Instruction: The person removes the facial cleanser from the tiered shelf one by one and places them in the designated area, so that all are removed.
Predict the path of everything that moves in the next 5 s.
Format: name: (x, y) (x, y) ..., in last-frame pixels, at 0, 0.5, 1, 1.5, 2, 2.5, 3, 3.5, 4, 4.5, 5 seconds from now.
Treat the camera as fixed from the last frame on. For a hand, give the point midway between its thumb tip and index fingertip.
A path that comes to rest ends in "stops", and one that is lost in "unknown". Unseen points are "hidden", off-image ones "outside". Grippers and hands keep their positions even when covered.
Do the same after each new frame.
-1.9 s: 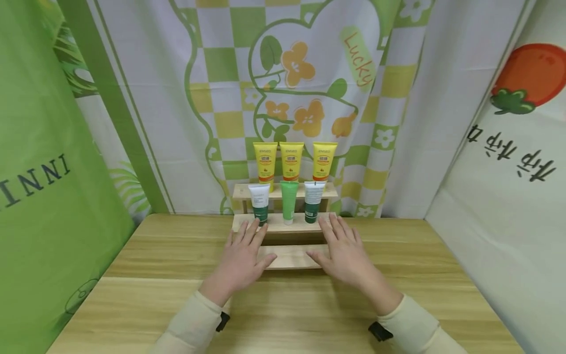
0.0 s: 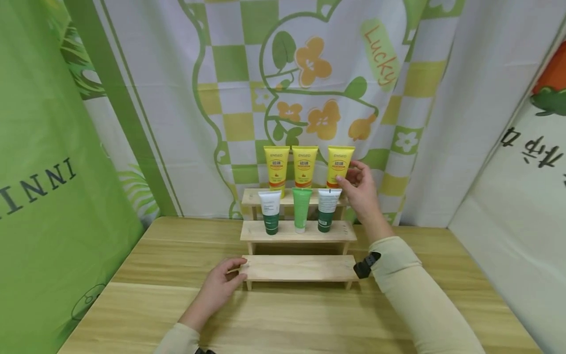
yellow cleanser tube: (338, 167) (340, 168) (359, 172) (384, 180) (419, 198) (434, 226) (438, 249) (436, 252) (436, 252) (427, 253) (427, 253)
right hand: (348, 170) (348, 169) (365, 170) (389, 179) (423, 197) (439, 222) (447, 244) (446, 248) (447, 249) unknown

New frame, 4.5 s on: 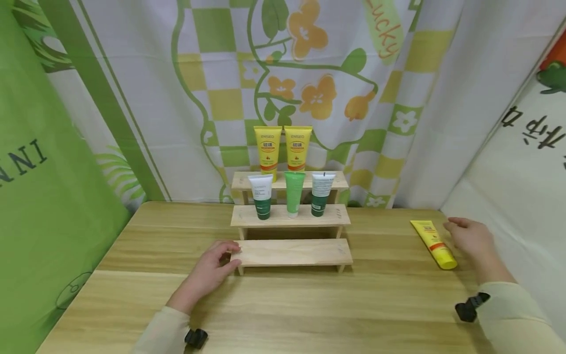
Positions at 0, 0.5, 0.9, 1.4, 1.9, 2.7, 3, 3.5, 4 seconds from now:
yellow cleanser tube: (297, 149) (297, 149) (297, 149) (297, 149) (297, 149) (297, 150) (297, 150) (302, 150) (315, 150)

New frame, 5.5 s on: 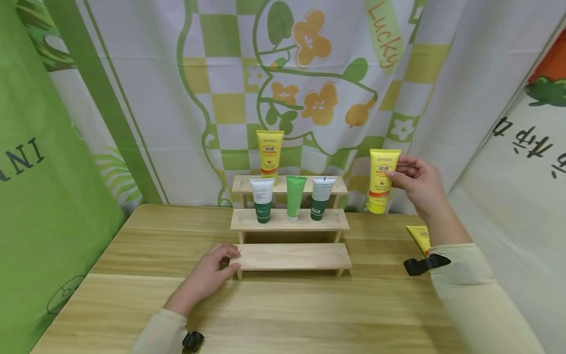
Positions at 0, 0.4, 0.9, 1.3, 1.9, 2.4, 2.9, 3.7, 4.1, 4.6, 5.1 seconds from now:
yellow cleanser tube: (381, 181) (398, 202) (409, 219) (416, 232) (419, 242) (419, 244) (420, 245) (412, 245) stops
white and dark green tube: (320, 199) (320, 199) (320, 199) (320, 199) (320, 199) (320, 199) (320, 199) (320, 199) (320, 199) (311, 197) (297, 206)
light green tube: (294, 197) (294, 197) (294, 197) (294, 197) (294, 197) (294, 197) (294, 197) (294, 197) (294, 197) (294, 197) (272, 240)
right hand: (392, 168) (407, 188) (416, 202) (418, 214) (420, 224) (417, 227) (419, 226) (396, 197) (365, 176) (319, 157) (293, 147)

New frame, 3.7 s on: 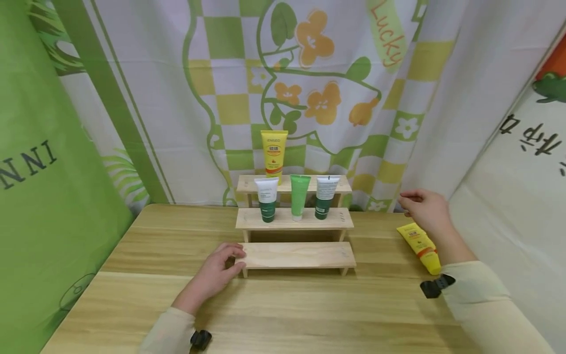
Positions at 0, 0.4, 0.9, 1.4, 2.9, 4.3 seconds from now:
yellow cleanser tube: (274, 154) (274, 154) (274, 154) (274, 154) (285, 159) (400, 194)
white and dark green tube: (325, 198) (325, 198) (315, 196) (301, 205) stops
light green tube: (299, 197) (299, 197) (299, 197) (277, 239) hidden outside
right hand: (401, 196) (369, 175) (323, 157) (296, 147) (296, 150) (409, 181)

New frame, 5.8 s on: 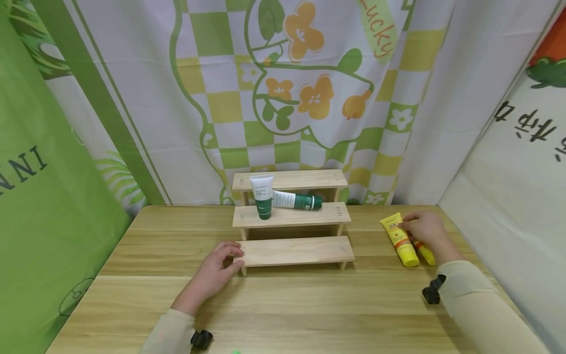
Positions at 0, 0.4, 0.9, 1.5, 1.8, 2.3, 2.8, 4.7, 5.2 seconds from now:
yellow cleanser tube: (400, 239) (401, 241) (411, 248) stops
white and dark green tube: (297, 202) (297, 202) (297, 202) (294, 201) (293, 200) (293, 203) (308, 197) (392, 243) (391, 243)
light green tube: (235, 351) (235, 351) (235, 351) (235, 351) (235, 351) (235, 351) (235, 351) outside (279, 352)
left hand: (249, 257) (249, 258) (248, 257) (248, 257) (248, 257) (248, 257) (248, 257) outside outside
right hand: (403, 223) (406, 221) (373, 199) (301, 199) (296, 199) (296, 201) (313, 196) (394, 237) (393, 238)

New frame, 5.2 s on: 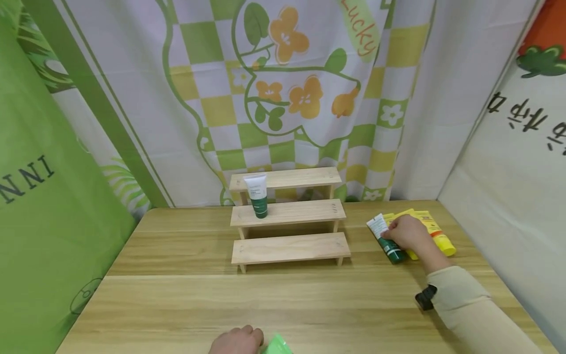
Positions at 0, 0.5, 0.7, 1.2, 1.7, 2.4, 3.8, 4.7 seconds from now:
light green tube: (276, 346) (287, 351) (291, 353) (289, 295) (300, 208) (300, 193) stops
right hand: (388, 234) (387, 235) (386, 236) (386, 236) (387, 236) (386, 236) (329, 199) (303, 194)

